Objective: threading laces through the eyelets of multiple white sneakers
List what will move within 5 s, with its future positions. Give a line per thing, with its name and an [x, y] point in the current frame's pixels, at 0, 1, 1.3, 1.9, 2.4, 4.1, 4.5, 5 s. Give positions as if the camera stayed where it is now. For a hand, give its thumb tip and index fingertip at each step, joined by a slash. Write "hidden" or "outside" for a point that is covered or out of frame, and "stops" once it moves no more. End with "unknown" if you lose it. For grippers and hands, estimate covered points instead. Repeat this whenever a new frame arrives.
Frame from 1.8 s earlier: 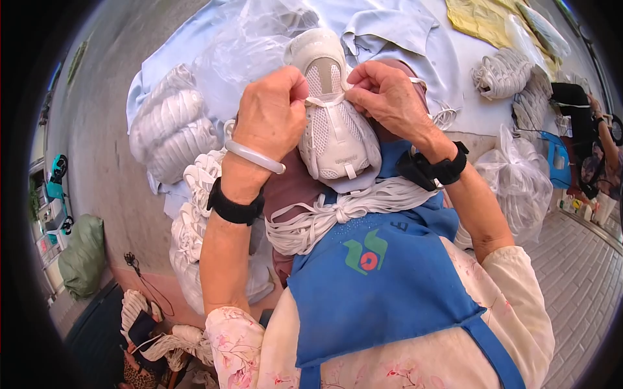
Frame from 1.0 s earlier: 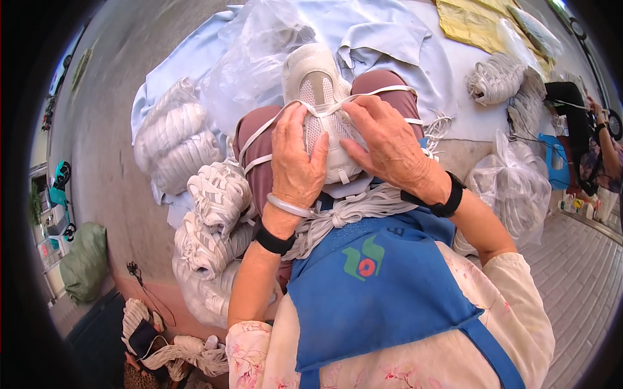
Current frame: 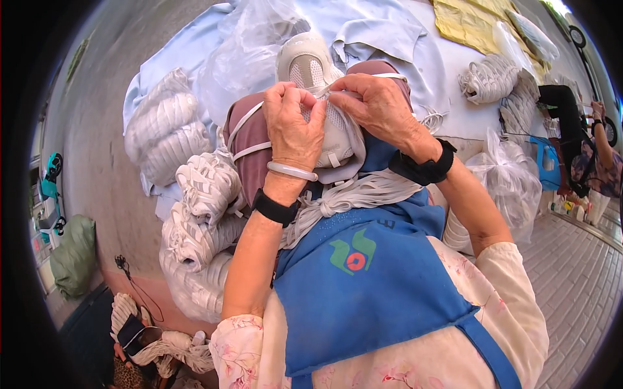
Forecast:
white mesh sneaker: [319, 102] [321, 95] [302, 96] [312, 86] [317, 87] [300, 93] [309, 92] [304, 96]
white flat shoelace: [322, 95] [331, 91] [325, 105] [331, 92] [329, 93] [300, 96] [305, 102] [294, 93]
left hand: [320, 105]/[308, 101] [328, 102]/[312, 102] [327, 108]/[310, 108] [330, 99]/[314, 99] [328, 105]/[318, 104] [297, 126]/[286, 103] [303, 124]/[294, 100] [285, 112]/[285, 94]
right hand: [337, 99]/[339, 92] [349, 87]/[350, 89] [340, 88]/[344, 91] [348, 98]/[343, 85] [355, 107]/[341, 91] [319, 129]/[323, 125] [307, 115]/[322, 115] [302, 98]/[317, 98]

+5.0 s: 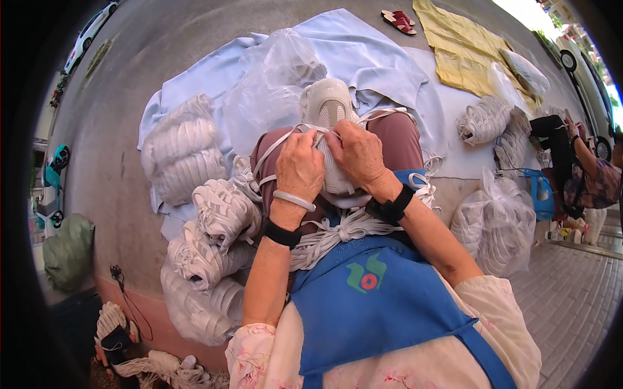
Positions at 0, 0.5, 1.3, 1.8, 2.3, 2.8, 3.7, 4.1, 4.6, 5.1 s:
white flat shoelace: [321, 131] [327, 134] [326, 133] [324, 133] [331, 133] [326, 133] [326, 133] [327, 135] [311, 140] [313, 143]
left hand: [312, 146]/[313, 131] [318, 135]/[312, 135] [312, 131]/[307, 135] [310, 129]/[305, 133] [322, 129]/[318, 128] [323, 153]/[319, 133] [317, 129]/[313, 133] [321, 144]/[318, 137] [315, 152]/[309, 137] [305, 150]/[308, 137]
right hand: [328, 136]/[340, 137] [333, 138]/[342, 138] [332, 139]/[340, 140] [330, 138]/[341, 139] [332, 138]/[340, 138] [332, 140]/[339, 141] [327, 143]/[339, 139] [328, 143]/[338, 140] [313, 150]/[326, 141] [320, 148]/[327, 141]

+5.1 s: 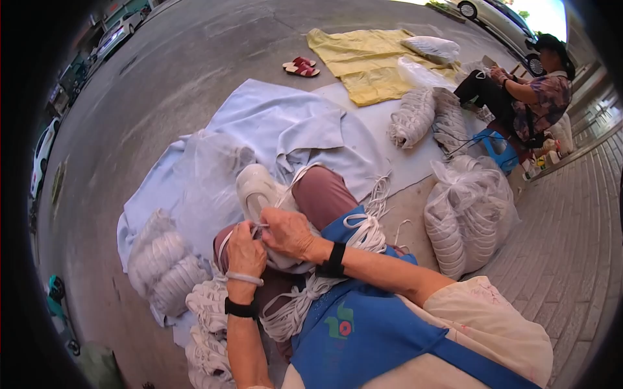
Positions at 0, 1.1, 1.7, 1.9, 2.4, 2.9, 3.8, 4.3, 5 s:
white flat shoelace: [258, 227] [260, 217] [263, 220] [262, 219] [265, 217] [268, 215] [264, 218] stops
left hand: [254, 236]/[253, 223] [252, 225]/[254, 213] [254, 226]/[258, 218] [252, 225]/[256, 215] [256, 219]/[254, 213] [253, 207]/[251, 208] [262, 228]/[254, 214] [250, 229]/[253, 216] [258, 227]/[261, 219]

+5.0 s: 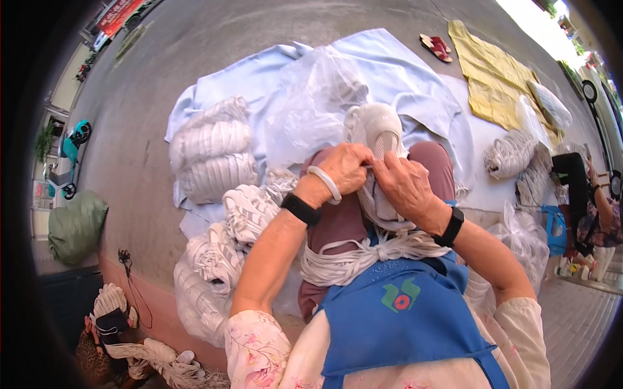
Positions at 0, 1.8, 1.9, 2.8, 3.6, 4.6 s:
white mesh sneaker: [380, 160] [391, 166] stops
white flat shoelace: [372, 163] hidden [451, 203] [402, 231] [415, 224] [394, 219]
left hand: [363, 168]/[369, 162] [400, 177]/[414, 198] [401, 163]/[421, 177] [378, 216]/[375, 221] [363, 159]/[362, 160] [379, 224]/[376, 225]

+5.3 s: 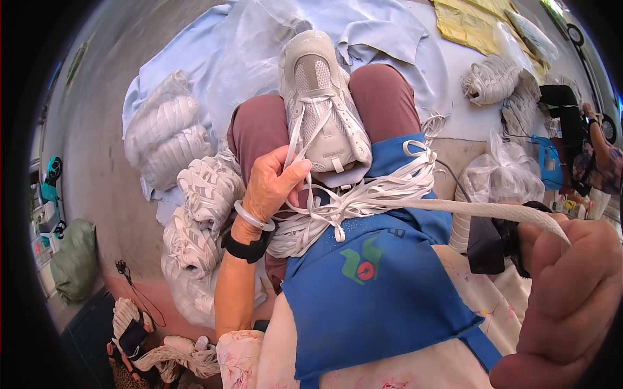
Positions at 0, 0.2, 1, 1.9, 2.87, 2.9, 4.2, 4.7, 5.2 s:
white flat shoelace: [304, 165] [308, 159] [315, 160] [307, 158] [297, 154] [297, 149] [329, 163] [330, 161] [325, 156]
left hand: [308, 164]/[306, 171] [307, 158]/[304, 172] [308, 153]/[303, 168] [309, 156]/[306, 168] [309, 149]/[306, 170] [307, 147]/[306, 171] [347, 187]/[340, 195] [337, 176]/[339, 187] [337, 176]/[332, 186]
right hand: [416, 327]/[378, 320] [441, 324]/[411, 314] [419, 338]/[387, 331] [397, 349]/[357, 349] [377, 351]/[322, 365] [376, 350]/[320, 365] [337, 100]/[340, 92] [334, 91]/[338, 100] [340, 96]/[340, 89]

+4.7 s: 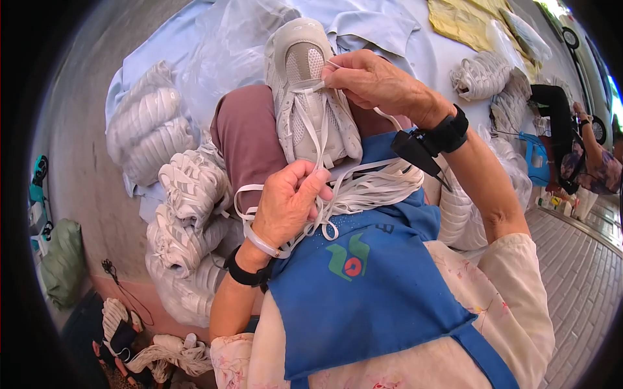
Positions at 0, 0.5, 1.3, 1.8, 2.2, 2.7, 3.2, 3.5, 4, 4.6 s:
white mesh sneaker: [310, 95] [306, 89] [312, 91] [313, 109] stops
white flat shoelace: [317, 156] [313, 151] [279, 144] [161, 150] [117, 158] [89, 200] [213, 263] [341, 237] [310, 144] [307, 95]
left hand: [326, 172]/[327, 183] [325, 172]/[320, 182] [266, 170]/[279, 194] [64, 234]/[74, 260] unknown
right hand: [324, 82]/[328, 91] [330, 87]/[330, 79] [333, 129]/[328, 89] [379, 102]/[370, 101] [337, 156]/[317, 164] [335, 182]/[323, 170] [325, 110]/[292, 145] [304, 144]/[282, 161] [319, 186]/[324, 189] [418, 90]/[404, 88]

